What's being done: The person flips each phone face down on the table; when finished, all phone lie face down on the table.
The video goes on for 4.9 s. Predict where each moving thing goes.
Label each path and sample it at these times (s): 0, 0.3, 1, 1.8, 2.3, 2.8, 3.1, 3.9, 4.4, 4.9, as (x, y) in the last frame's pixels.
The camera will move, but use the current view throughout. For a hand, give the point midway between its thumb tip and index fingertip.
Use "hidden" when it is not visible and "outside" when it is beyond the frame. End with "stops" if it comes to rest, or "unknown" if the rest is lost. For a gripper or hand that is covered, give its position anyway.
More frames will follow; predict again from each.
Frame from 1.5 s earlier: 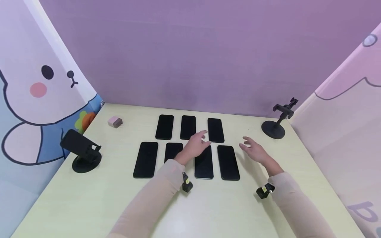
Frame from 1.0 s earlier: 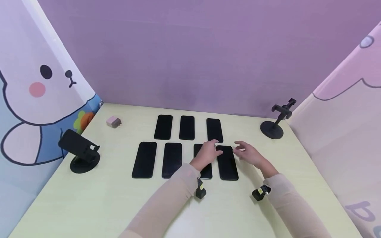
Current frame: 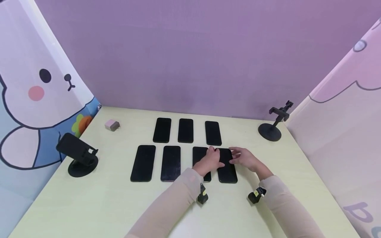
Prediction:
left hand: (220, 158) (220, 157) (223, 155) (226, 147) (225, 144) (222, 145) (222, 148) (224, 152) (223, 153) (213, 147)
right hand: (228, 155) (229, 155) (230, 148) (229, 145) (226, 147) (225, 151) (227, 152) (232, 154) (232, 155) (222, 149)

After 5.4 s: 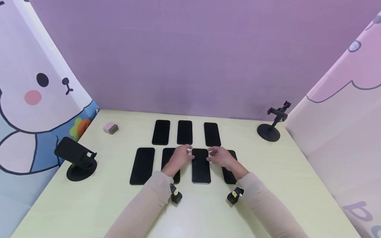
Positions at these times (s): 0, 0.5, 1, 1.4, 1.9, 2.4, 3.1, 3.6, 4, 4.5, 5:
left hand: (192, 153) (194, 155) (194, 154) (195, 155) (197, 154) (202, 150) (203, 146) (202, 145) (198, 147) (195, 151) (195, 153)
right hand: (206, 155) (205, 156) (204, 156) (206, 153) (206, 149) (207, 147) (206, 147) (203, 150) (203, 153) stops

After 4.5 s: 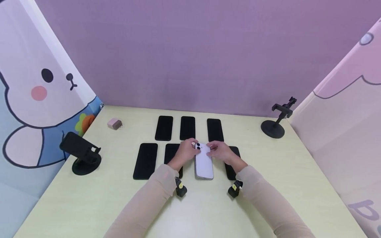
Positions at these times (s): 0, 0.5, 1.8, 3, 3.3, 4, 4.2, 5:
purple-backed smartphone: (173, 160) (173, 160) (173, 160) (173, 162) (175, 161) (179, 160) stops
left hand: (198, 147) (198, 149) (178, 143) (167, 149) (168, 149) (175, 146) (177, 145) (179, 141)
right hand: (206, 150) (207, 151) (188, 146) (178, 150) (179, 149) (182, 144) stops

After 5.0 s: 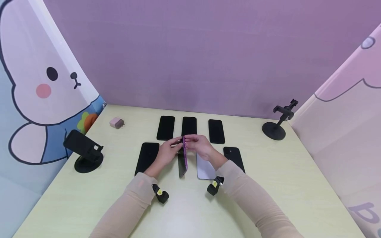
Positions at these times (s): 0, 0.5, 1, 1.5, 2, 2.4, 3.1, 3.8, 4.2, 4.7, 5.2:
purple-backed smartphone: (183, 157) (181, 157) (178, 158) (178, 160) (176, 161) stops
left hand: (181, 141) (180, 140) (176, 140) (173, 142) (171, 147) (172, 149) (163, 145) (142, 148) (142, 149) (142, 149) (146, 148)
right hand: (184, 141) (182, 141) (178, 145) (177, 148) (179, 150) (179, 150) (169, 147) (153, 149) (152, 150) (152, 149) (154, 146)

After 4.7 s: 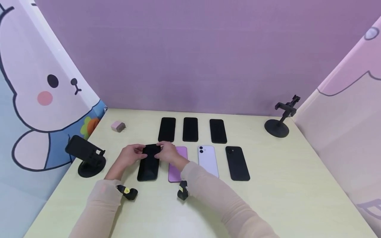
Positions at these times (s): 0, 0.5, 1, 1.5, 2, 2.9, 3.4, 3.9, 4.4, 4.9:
left hand: (144, 151) (148, 150) (152, 146) (154, 145) (152, 142) (150, 141) (147, 142) (144, 147) (142, 150) (143, 151)
right hand: (154, 151) (156, 148) (156, 145) (156, 144) (155, 143) (152, 144) (151, 149) (153, 151) stops

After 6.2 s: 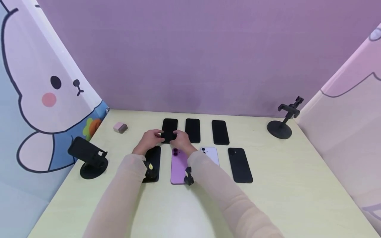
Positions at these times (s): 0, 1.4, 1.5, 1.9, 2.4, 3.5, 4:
left hand: (162, 136) (163, 136) (163, 135) (167, 133) (169, 129) (164, 129) (159, 133)
right hand: (172, 137) (171, 133) (171, 132) (172, 129) (172, 128) (167, 134) (167, 135)

